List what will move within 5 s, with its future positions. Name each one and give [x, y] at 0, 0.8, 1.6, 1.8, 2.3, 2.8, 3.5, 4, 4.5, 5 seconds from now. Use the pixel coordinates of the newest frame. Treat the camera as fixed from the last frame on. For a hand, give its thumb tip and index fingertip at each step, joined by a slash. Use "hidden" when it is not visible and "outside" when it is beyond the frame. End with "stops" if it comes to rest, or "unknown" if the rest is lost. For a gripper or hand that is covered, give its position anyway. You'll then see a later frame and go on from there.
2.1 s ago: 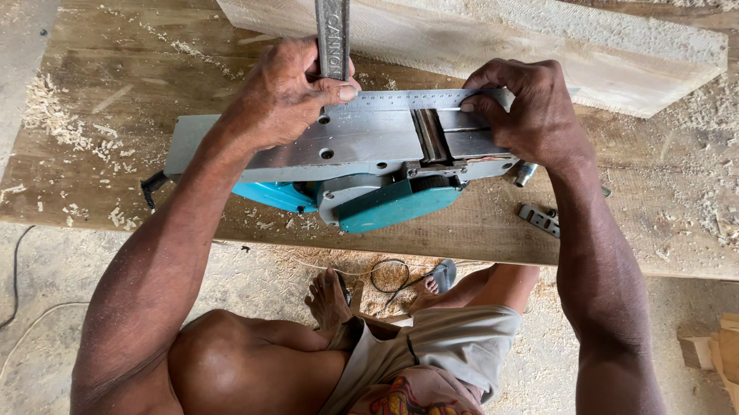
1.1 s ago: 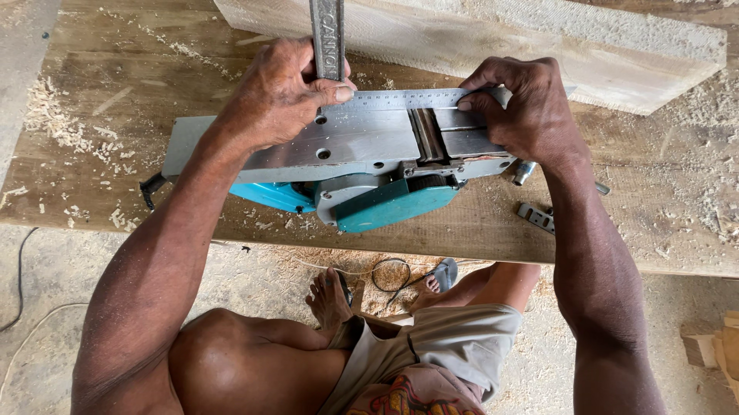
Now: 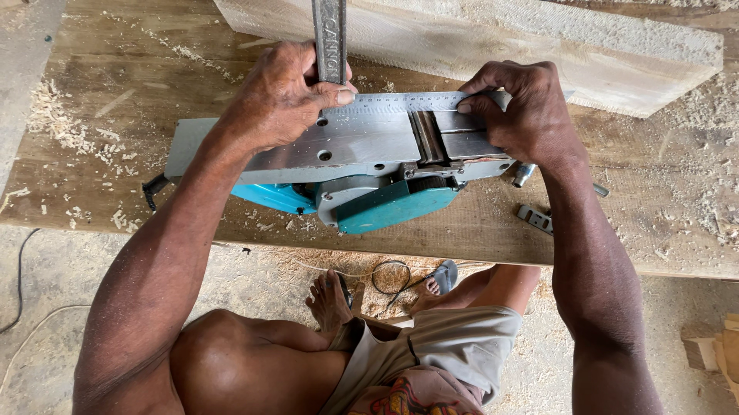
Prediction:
metal try square: [386, 103] [386, 101] [382, 92] [383, 92] [387, 94] [391, 96] [393, 123] [403, 147] stops
left hand: [348, 96]/[344, 81] [349, 94]/[343, 81] [345, 84]/[336, 74] [351, 86]/[344, 74] [351, 86]/[345, 74] [353, 90]/[348, 77] [357, 114]/[349, 106] [368, 143]/[360, 133] stops
right hand: [465, 104]/[463, 97] [464, 102]/[462, 95] [444, 172]/[449, 154] [427, 210]/[427, 180] [428, 202]/[431, 170] [432, 204]/[428, 175] [429, 214]/[436, 180] [433, 216]/[441, 187] [434, 211]/[440, 185] [436, 203]/[436, 182]

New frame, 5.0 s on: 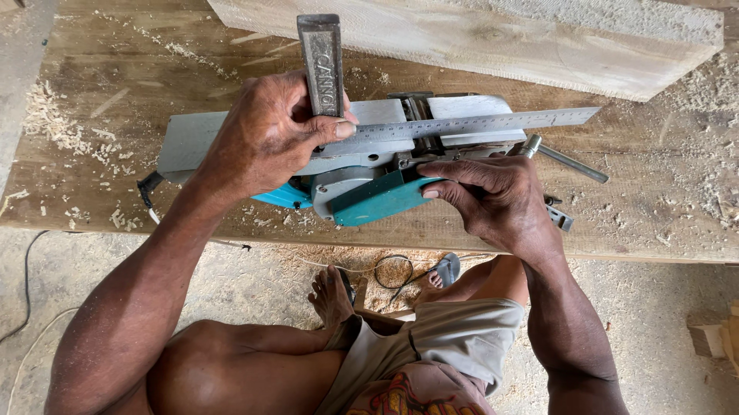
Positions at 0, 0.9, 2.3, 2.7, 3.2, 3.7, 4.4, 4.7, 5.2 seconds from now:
metal try square: [389, 131] [384, 131] [386, 125] [386, 124] [386, 125] [385, 132] [378, 131] [376, 122] [385, 117]
left hand: [350, 128]/[345, 117] [346, 128]/[340, 117] [345, 121]/[340, 113] [346, 124]/[341, 113] [343, 125]/[337, 114] [344, 131]/[334, 121] [335, 131]/[322, 122] [335, 121]/[319, 119] [346, 116]/[337, 106]
right hand: [427, 192]/[426, 169] [477, 123]/[475, 116] [472, 116]/[473, 109] [470, 118]/[472, 110] [472, 118]/[472, 115] [473, 127]/[474, 121] [436, 176]/[439, 161] [406, 185]/[407, 158] [416, 179]/[421, 153]

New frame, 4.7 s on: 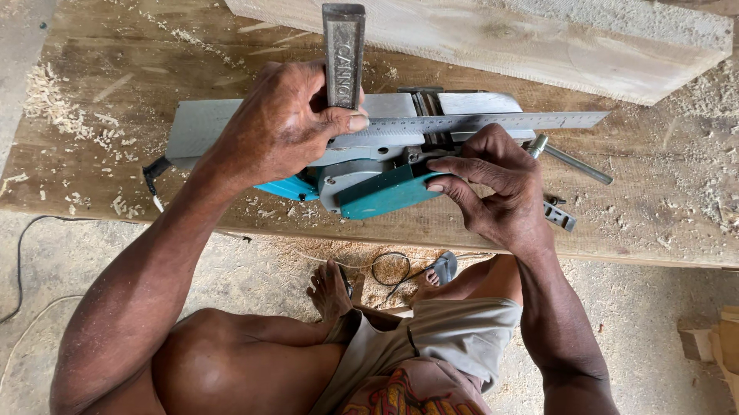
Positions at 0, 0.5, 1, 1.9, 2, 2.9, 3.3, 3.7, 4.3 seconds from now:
metal try square: [401, 124] [410, 120] [409, 119] [405, 117] [406, 117] [407, 91] [404, 70] [402, 70] [398, 68]
left hand: [359, 122]/[342, 119] [371, 117]/[361, 106] [366, 118]/[352, 113] [362, 116]/[346, 114] [361, 116]/[347, 110] [369, 85]/[361, 74] [367, 62]/[360, 48] [365, 62]/[356, 50] [361, 60]/[352, 48]
right hand: [428, 189]/[432, 162] [438, 184]/[445, 157] [440, 182]/[441, 158] [438, 179]/[438, 157] [440, 177]/[438, 155] [441, 172]/[444, 153] [440, 167]/[443, 150] [439, 165]/[443, 146] [440, 164]/[441, 144]

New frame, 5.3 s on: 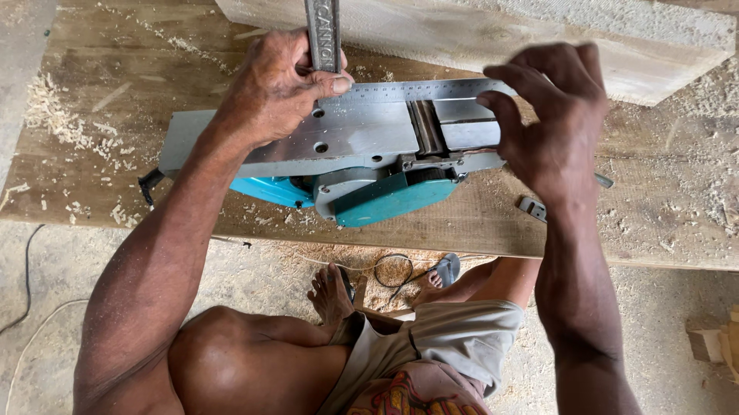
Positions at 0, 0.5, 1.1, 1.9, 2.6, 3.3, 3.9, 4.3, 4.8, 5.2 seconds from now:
right hand: [483, 96]/[498, 79] [471, 85]/[463, 77] [478, 85]/[466, 78] [426, 199]/[426, 170] [428, 200]/[428, 170] [426, 204]/[434, 171] [426, 204]/[427, 174] [424, 203]/[429, 173] [428, 197]/[431, 169] [458, 81]/[449, 72]

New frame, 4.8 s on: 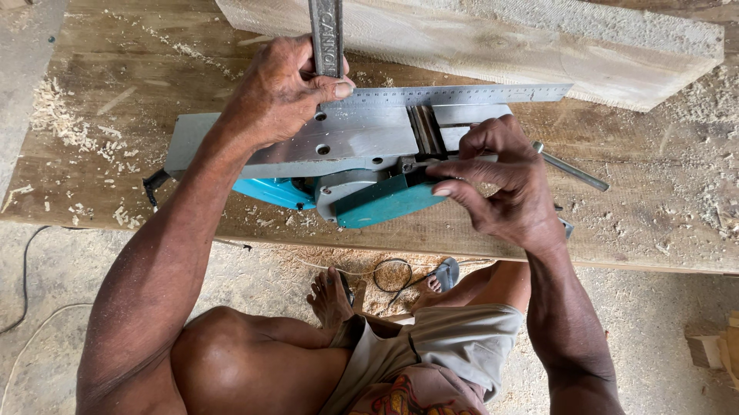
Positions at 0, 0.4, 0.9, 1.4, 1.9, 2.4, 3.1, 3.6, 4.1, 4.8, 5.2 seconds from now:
metal try square: [386, 97] [381, 95] [378, 91] [381, 94] [377, 93] [387, 109] [387, 134] stops
left hand: [347, 89]/[341, 75] [342, 85]/[334, 73] [340, 84]/[329, 73] [341, 87]/[330, 78] [339, 87]/[331, 72] [344, 98]/[337, 91] [351, 129]/[343, 116] [353, 133]/[343, 121] [349, 129]/[340, 121] [346, 134]/[340, 120] [346, 135]/[339, 125]
right hand: [432, 198]/[434, 171] [460, 87]/[451, 78] [457, 85]/[448, 81] [461, 87]/[452, 84] [427, 188]/[432, 167] [423, 210]/[427, 171] [416, 208]/[425, 172] [436, 186]/[452, 162] [419, 207]/[434, 175] [418, 211]/[428, 180] [421, 212]/[428, 181]

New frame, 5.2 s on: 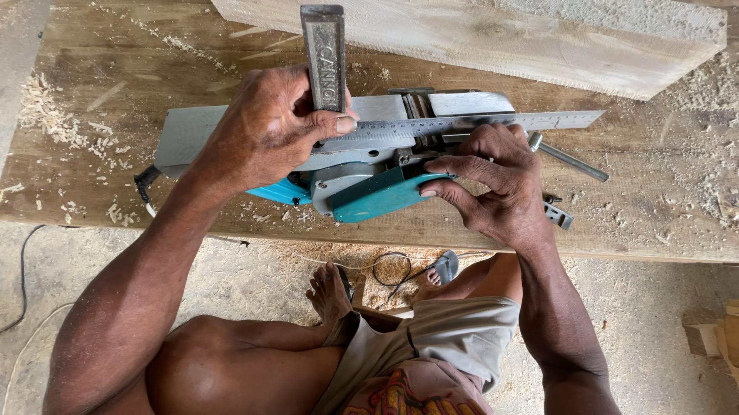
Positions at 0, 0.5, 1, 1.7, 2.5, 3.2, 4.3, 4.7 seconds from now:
metal try square: [390, 128] [389, 128] [391, 125] [388, 114] [386, 79] [385, 78] [393, 65] [484, 116]
left hand: [347, 124]/[340, 114] [346, 125]/[339, 118] [347, 121]/[341, 113] [347, 104]/[335, 99] [348, 73]/[340, 60] [346, 71]/[339, 57] [356, 54]/[344, 44] [434, 86]/[434, 71]
right hand: [425, 202]/[432, 170] [424, 198]/[428, 172] [426, 193]/[435, 168] [423, 192]/[435, 167] [431, 188]/[441, 161] [428, 185]/[438, 160] [475, 121]/[479, 119] [537, 131]/[561, 86]

